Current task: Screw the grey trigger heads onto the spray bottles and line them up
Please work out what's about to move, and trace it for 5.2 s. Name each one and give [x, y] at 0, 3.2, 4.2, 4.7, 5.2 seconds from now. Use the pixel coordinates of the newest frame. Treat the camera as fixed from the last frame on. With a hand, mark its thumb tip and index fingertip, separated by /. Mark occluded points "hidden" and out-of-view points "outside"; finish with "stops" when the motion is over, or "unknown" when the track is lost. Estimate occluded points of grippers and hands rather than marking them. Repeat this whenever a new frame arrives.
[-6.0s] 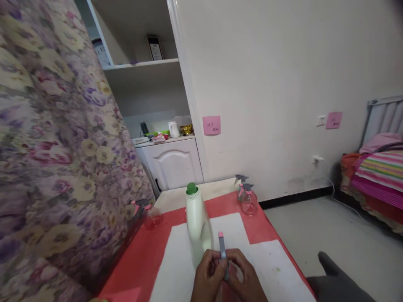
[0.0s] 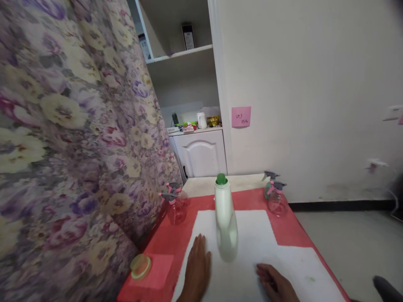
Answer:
clear pink spray bottle: [278, 204] [260, 270] [253, 283] [251, 282] [255, 282]
grey trigger head with pink nozzle: [278, 185] [260, 240] [247, 251] stops
left hand: [206, 253]/[203, 238] [226, 295]/[216, 268] [258, 288]/[242, 254] [256, 284]/[249, 258] [253, 276]/[251, 253]
right hand: [262, 278]/[257, 269] [258, 281]/[263, 250] [263, 294]/[262, 267] [258, 298]/[258, 263] [246, 296]/[253, 257]

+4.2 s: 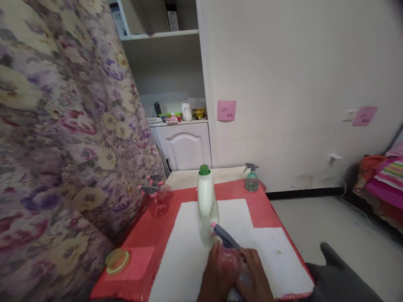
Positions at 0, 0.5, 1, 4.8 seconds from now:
left hand: [233, 267]/[221, 240] [231, 263]/[227, 242] [228, 257]/[228, 237] unknown
right hand: [237, 272]/[238, 249] [233, 276]/[235, 246] [223, 275]/[230, 241] unknown

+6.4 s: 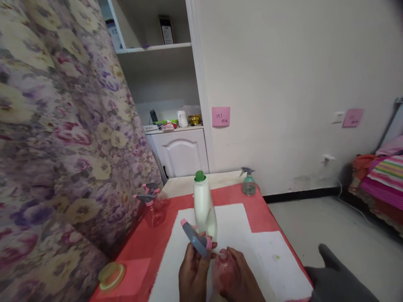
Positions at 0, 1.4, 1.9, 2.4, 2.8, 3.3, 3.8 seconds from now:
grey trigger head with pink nozzle: [196, 239] [159, 267] [183, 250] [182, 255] [181, 256] [181, 254] [181, 252]
left hand: [210, 247]/[206, 237] [178, 267]/[176, 249] [170, 265]/[180, 250] [168, 271]/[177, 254] [165, 273]/[173, 255] [168, 267]/[175, 254] [171, 264]/[175, 252]
right hand: [225, 274]/[225, 249] [227, 268]/[228, 250] [227, 283]/[233, 251] unknown

